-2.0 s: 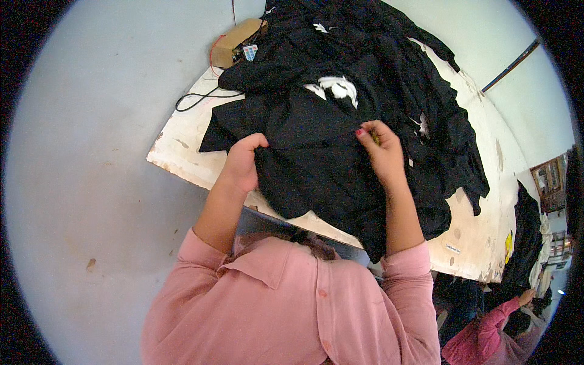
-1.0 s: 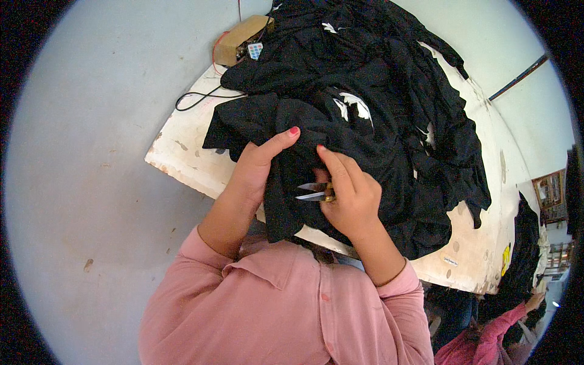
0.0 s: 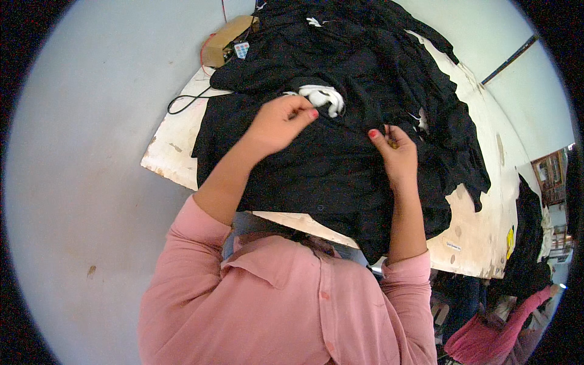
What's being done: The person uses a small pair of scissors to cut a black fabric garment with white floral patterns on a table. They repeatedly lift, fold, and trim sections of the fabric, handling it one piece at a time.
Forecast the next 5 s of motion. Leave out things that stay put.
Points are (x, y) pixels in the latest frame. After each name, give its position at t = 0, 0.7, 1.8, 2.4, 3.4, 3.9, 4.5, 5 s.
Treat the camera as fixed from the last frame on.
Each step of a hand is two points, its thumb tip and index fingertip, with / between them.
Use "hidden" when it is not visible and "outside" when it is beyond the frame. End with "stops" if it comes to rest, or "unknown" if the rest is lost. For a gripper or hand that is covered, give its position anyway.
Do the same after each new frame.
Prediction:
black garment with white flowers: (315, 164) (308, 152) (319, 184) (326, 198) (339, 184) (321, 189) (301, 180) (331, 184)
small yellow-handled scissors: (391, 141) hidden (328, 137) (354, 171) (456, 126) (350, 173) (391, 142) (391, 152)
left hand: (313, 117)/(309, 110) (242, 112)/(221, 96) (291, 186)/(288, 172) (294, 188)/(282, 175) (280, 177)/(282, 157) (285, 170)/(286, 150) (179, 90)/(187, 85) (291, 173)/(304, 157)
right hand: (369, 132)/(379, 129) (369, 86)/(384, 88) (310, 137)/(300, 119) (352, 172)/(338, 153) (451, 141)/(451, 113) (329, 198)/(342, 129) (377, 147)/(375, 114) (374, 169)/(381, 136)

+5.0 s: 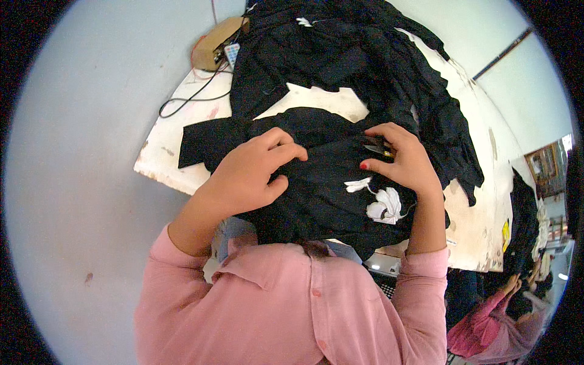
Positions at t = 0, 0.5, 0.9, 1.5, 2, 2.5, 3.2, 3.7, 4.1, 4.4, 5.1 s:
black garment with white flowers: (324, 182) (352, 169) (340, 169) (326, 128) (296, 191) (318, 150) (292, 198) (300, 179) (305, 175) (315, 189) (332, 194)
small yellow-handled scissors: (382, 150) (422, 116) (357, 114) (474, 184) (317, 137) (519, 180) (324, 143) (436, 152) (457, 171) (470, 171) (405, 156)
left hand: (283, 173)/(296, 156) (273, 138)/(271, 127) (295, 98)/(286, 93) (125, 38)/(128, 38) (266, 118)/(264, 110) (148, 73)/(148, 73) (253, 144)/(253, 137) (218, 115)/(217, 115) (194, 106)/(193, 105) (291, 167)/(295, 146) (355, 159)/(360, 156)
right hand: (366, 167)/(372, 134) (422, 114)/(429, 105) (347, 122)/(337, 94) (461, 173)/(481, 155) (287, 170)/(269, 119) (486, 182)/(494, 155) (295, 163)/(287, 139) (402, 167)/(408, 154) (430, 185)/(432, 172) (451, 172)/(446, 167) (405, 168)/(415, 135)

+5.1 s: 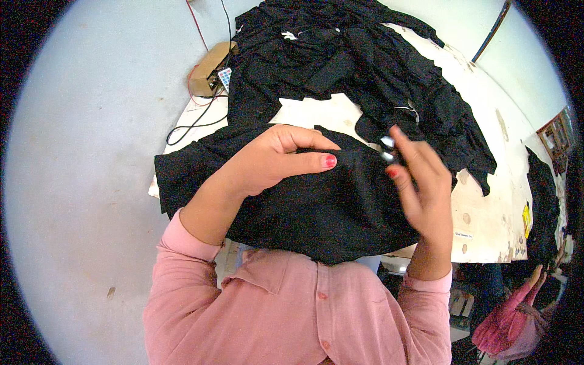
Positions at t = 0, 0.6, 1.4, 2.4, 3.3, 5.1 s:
black garment with white flowers: (315, 201) (306, 207) (306, 196) (300, 184) (319, 168) (316, 201)
small yellow-handled scissors: (390, 152) (363, 162) (418, 147) (458, 169) (490, 173) (364, 160)
left hand: (332, 164)/(340, 160) (335, 170)/(344, 164) (278, 166)/(278, 152) (154, 124)/(153, 128) (191, 89)/(191, 90) (346, 144)/(356, 145)
right hand: (392, 165)/(397, 129) (365, 172)/(362, 145) (394, 157)/(392, 149) (436, 173)/(437, 167) (460, 169)/(464, 160) (363, 170)/(363, 145)

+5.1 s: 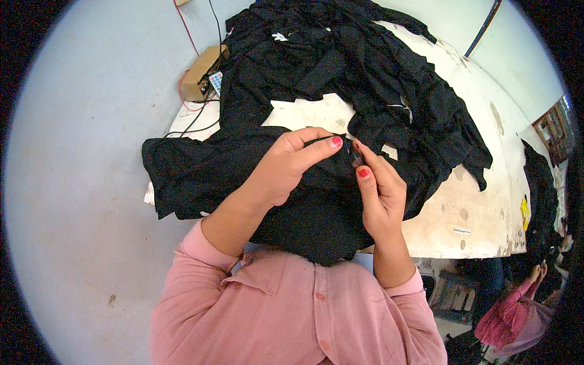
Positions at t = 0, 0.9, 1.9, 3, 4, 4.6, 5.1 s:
black garment with white flowers: (310, 201) (308, 203) (308, 209) (306, 201) (305, 207) (281, 174) (293, 189)
small yellow-handled scissors: (357, 157) (358, 163) (361, 175) (392, 156) (384, 151) (412, 167) (436, 169)
left hand: (338, 142)/(348, 143) (341, 157)/(352, 160) (337, 174)/(344, 164) (326, 164)/(327, 153) (333, 169)/(334, 141) (186, 72)/(197, 65) (250, 147)/(254, 129)
right hand: (356, 167)/(356, 142) (360, 161)/(356, 143) (347, 172)/(355, 151) (370, 150)/(369, 148) (342, 152)/(349, 147) (379, 170)/(381, 160) (404, 171)/(406, 161)

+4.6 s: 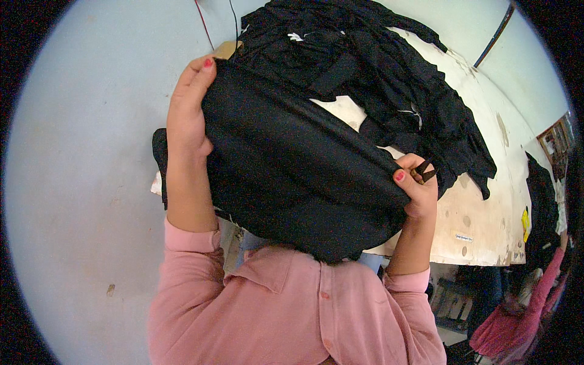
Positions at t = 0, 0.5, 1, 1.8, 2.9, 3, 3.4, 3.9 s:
black garment with white flowers: (297, 173) (307, 188) (318, 189) (334, 200) (330, 198) (329, 198) (326, 200) (325, 200)
small yellow-handled scissors: (422, 174) (445, 178) (436, 186) (444, 189) (395, 170) (392, 169) (389, 164) (389, 164)
left hand: (208, 63)/(220, 58) (266, 145)/(271, 127) (272, 111)/(268, 89) (357, 181)/(357, 160) (365, 139)/(380, 132) (367, 142)/(382, 135) stops
right hand: (391, 175)/(393, 166) (415, 178)/(417, 169) (407, 188)/(409, 183) (414, 191)/(411, 181) (388, 175)/(405, 148) (387, 174)/(403, 147) (388, 172)/(399, 147) (391, 171)/(398, 148)

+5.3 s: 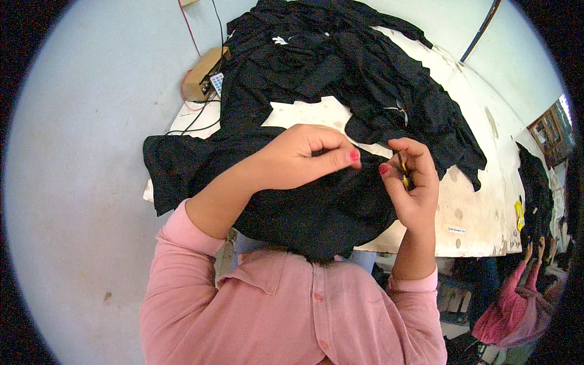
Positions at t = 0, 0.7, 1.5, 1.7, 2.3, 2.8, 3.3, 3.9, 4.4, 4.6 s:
black garment with white flowers: (310, 205) (313, 197) (313, 198) (312, 197) (312, 199) (312, 195) (313, 193) (311, 192) stops
small yellow-handled scissors: (404, 173) (402, 155) (376, 156) (374, 156) (391, 166) (402, 154) (374, 162) (373, 154) stops
left hand: (355, 177)/(357, 162) (346, 143)/(360, 136) (351, 147)/(368, 141) (349, 146)/(367, 139) (352, 151)/(365, 144) (336, 138)/(338, 138) (332, 133)/(358, 136) (332, 137)/(356, 140) (342, 136)/(360, 130) (342, 135)/(358, 129)
right hand: (382, 171)/(390, 143) (390, 161)/(407, 129) (379, 165)/(384, 139) (379, 166)/(384, 141) (372, 168)/(390, 137) (388, 157)/(401, 128) (369, 170)/(383, 143) (375, 167)/(380, 145) (373, 165)/(381, 141) (372, 165)/(379, 140)

